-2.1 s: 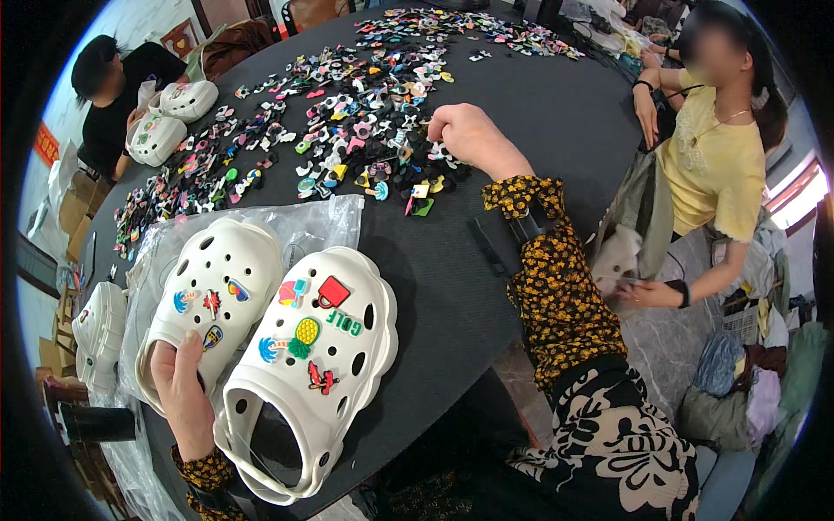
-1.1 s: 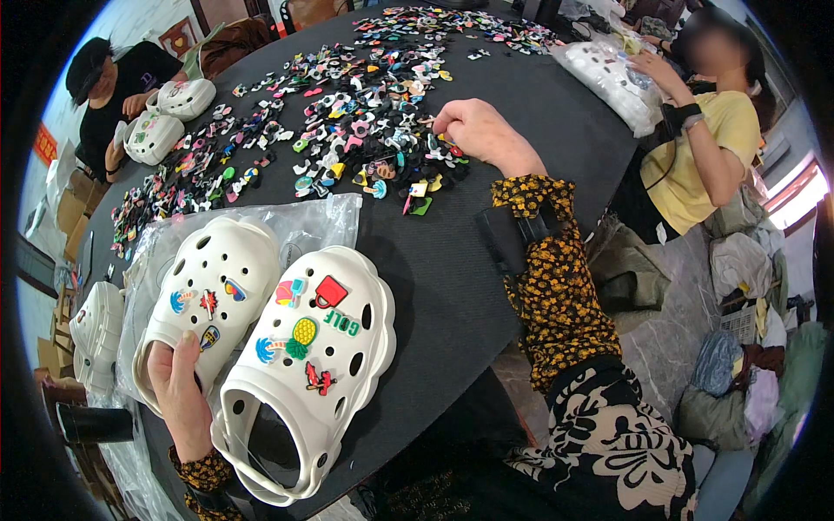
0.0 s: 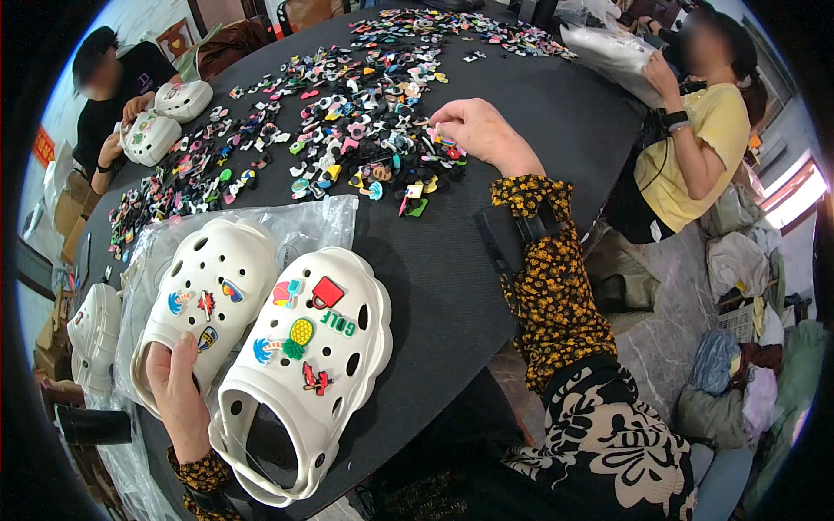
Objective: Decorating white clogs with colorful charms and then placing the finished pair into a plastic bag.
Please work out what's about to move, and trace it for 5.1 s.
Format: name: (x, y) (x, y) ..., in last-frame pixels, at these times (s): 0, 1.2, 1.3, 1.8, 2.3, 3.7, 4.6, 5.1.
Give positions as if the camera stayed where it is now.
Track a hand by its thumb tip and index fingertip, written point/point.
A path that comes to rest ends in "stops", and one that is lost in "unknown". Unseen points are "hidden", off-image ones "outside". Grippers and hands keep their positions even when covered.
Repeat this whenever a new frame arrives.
left hand: (181, 335)/(189, 320) (184, 335)/(189, 315) (187, 334)/(191, 314) (185, 337)/(189, 317) (184, 336)/(189, 315) (196, 344)/(197, 319) stops
right hand: (443, 126)/(437, 121) (436, 125)/(429, 122) (428, 124)/(423, 120) (435, 126)/(427, 118) (415, 150)/(418, 141) (393, 117)/(380, 120) (410, 145)/(404, 143) (416, 118)/(409, 111)

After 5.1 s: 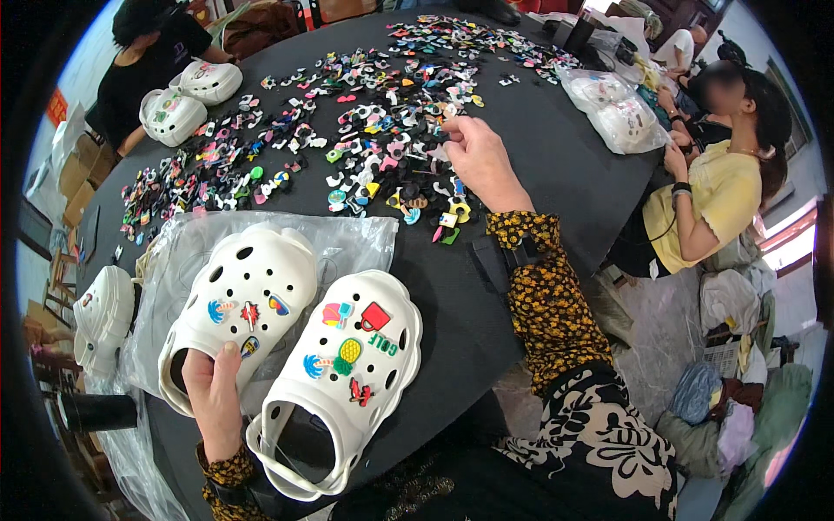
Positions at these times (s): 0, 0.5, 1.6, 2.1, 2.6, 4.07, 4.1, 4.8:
small green charm: hidden hidden (419, 165) (371, 170) (263, 255) (254, 257) (255, 257) (256, 265)
left hand: (226, 344)/(224, 322) (226, 343)/(224, 318) (231, 344)/(229, 319) (243, 338)/(243, 313) (249, 329)/(249, 305) (248, 324)/(252, 302) stops
right hand: (450, 142)/(444, 135) (415, 184)/(411, 171) (421, 159)/(415, 158) (379, 162)/(365, 160) (270, 247)/(259, 242) (275, 252)/(266, 248) (275, 252)/(266, 249) (290, 266)/(271, 263)

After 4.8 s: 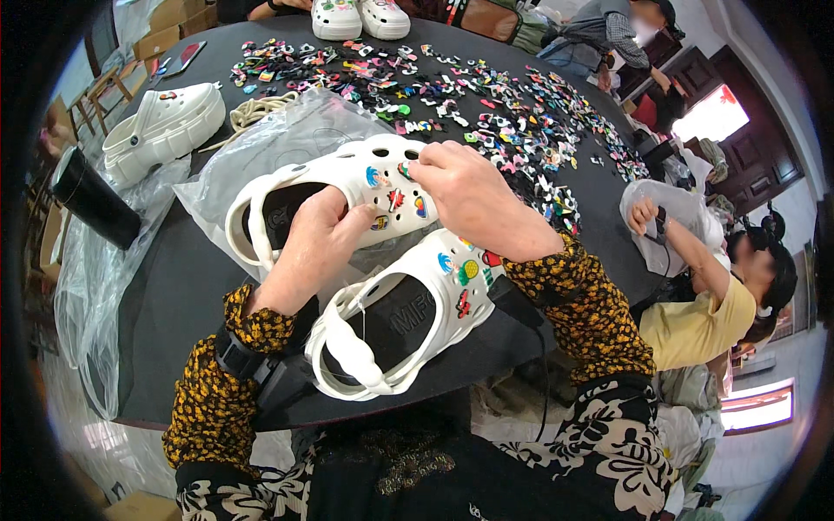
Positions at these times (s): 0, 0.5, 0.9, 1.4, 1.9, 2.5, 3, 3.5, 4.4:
white clog with four charms: (344, 193) (345, 195) (344, 192) (350, 188) (356, 187) (361, 192) (365, 195) (363, 197) (356, 202)
small green charm: (405, 171) (401, 178) (398, 174) (405, 161) (418, 148) hidden hidden hidden hidden
small pink charm with black back: hidden hidden hidden hidden hidden hidden hidden (515, 175) (511, 158)
left hand: (366, 212)/(370, 202) (368, 222)/(352, 232) (366, 230)/(357, 229) (372, 205)/(377, 192) (365, 202)/(371, 201) (348, 209)/(353, 201) (355, 220)/(359, 213) (349, 226)/(350, 215) (339, 234)/(340, 216)
right hand: (434, 189)/(422, 177) (436, 197)/(413, 180) (431, 194)/(409, 178) (420, 166)/(417, 160) (434, 145)/(428, 138) (541, 156)/(537, 154) (507, 173)/(501, 161) (527, 177)/(520, 169) (514, 169)/(510, 159)

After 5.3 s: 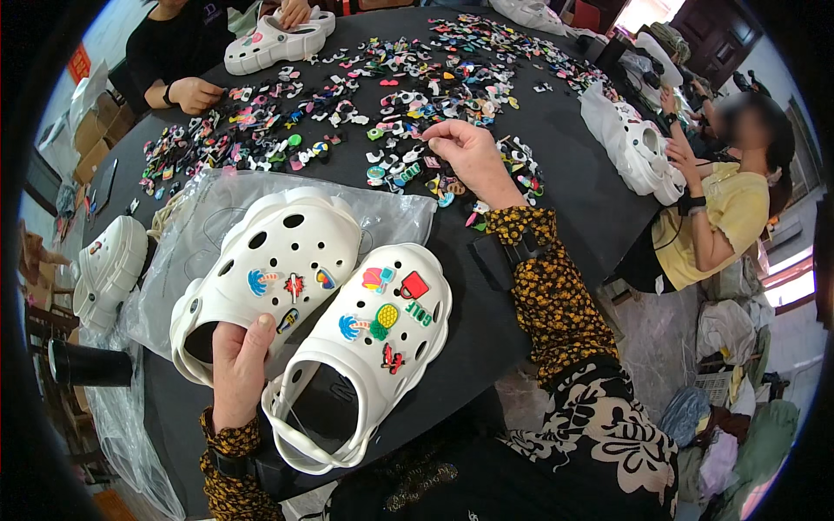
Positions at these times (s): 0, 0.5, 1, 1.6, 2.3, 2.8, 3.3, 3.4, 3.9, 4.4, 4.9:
white clog with four charms: (267, 276) (267, 276) (269, 278) (267, 278) (267, 279) (273, 279) (254, 287) (269, 280) (260, 273) (265, 271) (256, 280)
left hand: (262, 318)/(263, 293) (264, 316)/(267, 296) (263, 315)/(266, 288) (267, 318)/(269, 295) (267, 317)/(268, 293) (273, 318)/(275, 292) (294, 312)/(302, 289) (306, 304)/(311, 280) (302, 286)/(308, 278) (310, 287)/(313, 270) (301, 295)/(306, 283)
right hand: (431, 142)/(424, 136) (431, 143)/(426, 138) (431, 141)/(428, 139) (440, 129)/(434, 133) (433, 130)/(419, 133) (415, 151)/(414, 146) (424, 154)/(418, 148) (441, 152)/(437, 147) (436, 137)/(430, 127) (462, 131)/(456, 120) (462, 138)/(456, 129)

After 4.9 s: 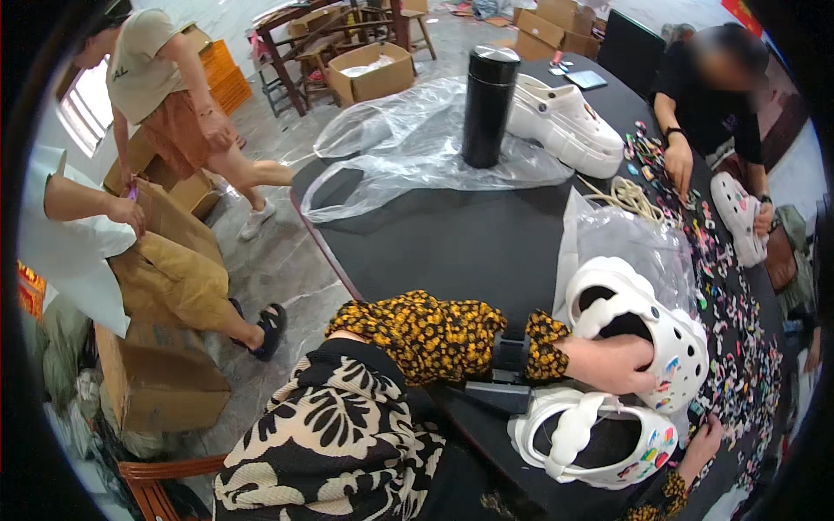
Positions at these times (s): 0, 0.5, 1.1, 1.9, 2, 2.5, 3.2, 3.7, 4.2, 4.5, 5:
white clog with four charms: (646, 333) (653, 349) (652, 354) (646, 347) (645, 346) (647, 348) (648, 347) (656, 346) (653, 341) (654, 339) (649, 335)
small pink charm with black back: hidden (714, 420) (712, 416) (718, 420) (718, 419) (718, 419) (724, 413) (697, 369) (691, 361) stops
left hand: (655, 384)/(646, 375) (635, 378)/(638, 372) (632, 375)/(634, 359) (625, 370)/(627, 354) (624, 367)/(626, 352) (626, 369)/(629, 353) (629, 368)/(631, 356) (652, 371)/(646, 374) (658, 368)/(658, 365) (659, 367)/(661, 367) (652, 361)/(653, 362)
right hand: (708, 425)/(712, 417) (715, 426)/(716, 423) (710, 422)/(717, 415) (719, 423)/(725, 414) (720, 424)/(726, 414) (720, 423)/(721, 413) (727, 419)/(724, 413) (699, 373)/(707, 369) (693, 372)/(695, 368) (690, 374)/(692, 369) (689, 379)/(690, 373)

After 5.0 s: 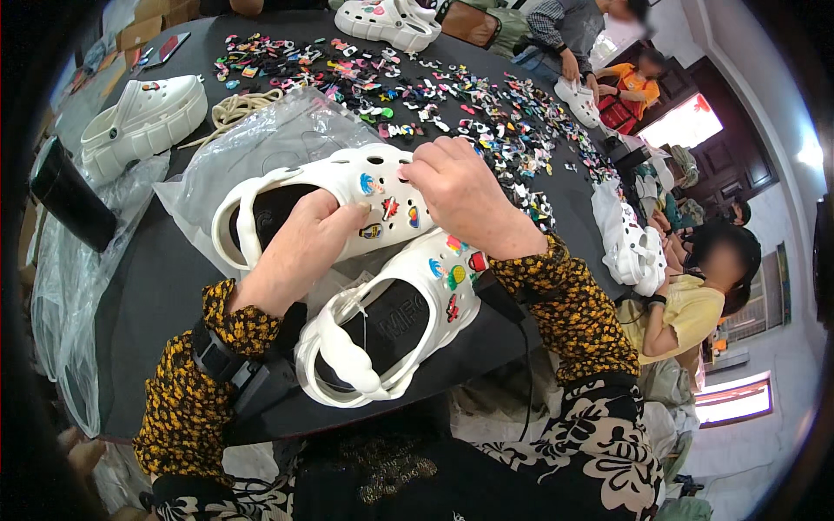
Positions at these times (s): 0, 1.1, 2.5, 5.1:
white clog with four charms: (336, 199) (328, 202) (351, 198) (354, 199)
small pink charm with black back: (403, 173) hidden (434, 155) hidden
left hand: (361, 216)/(371, 210) (355, 225)/(343, 237) (356, 201)/(361, 204) (330, 272)/(328, 239)
right hand: (422, 185)/(417, 180) (407, 207)/(385, 186) (445, 155)/(438, 151) (519, 232)/(515, 227)

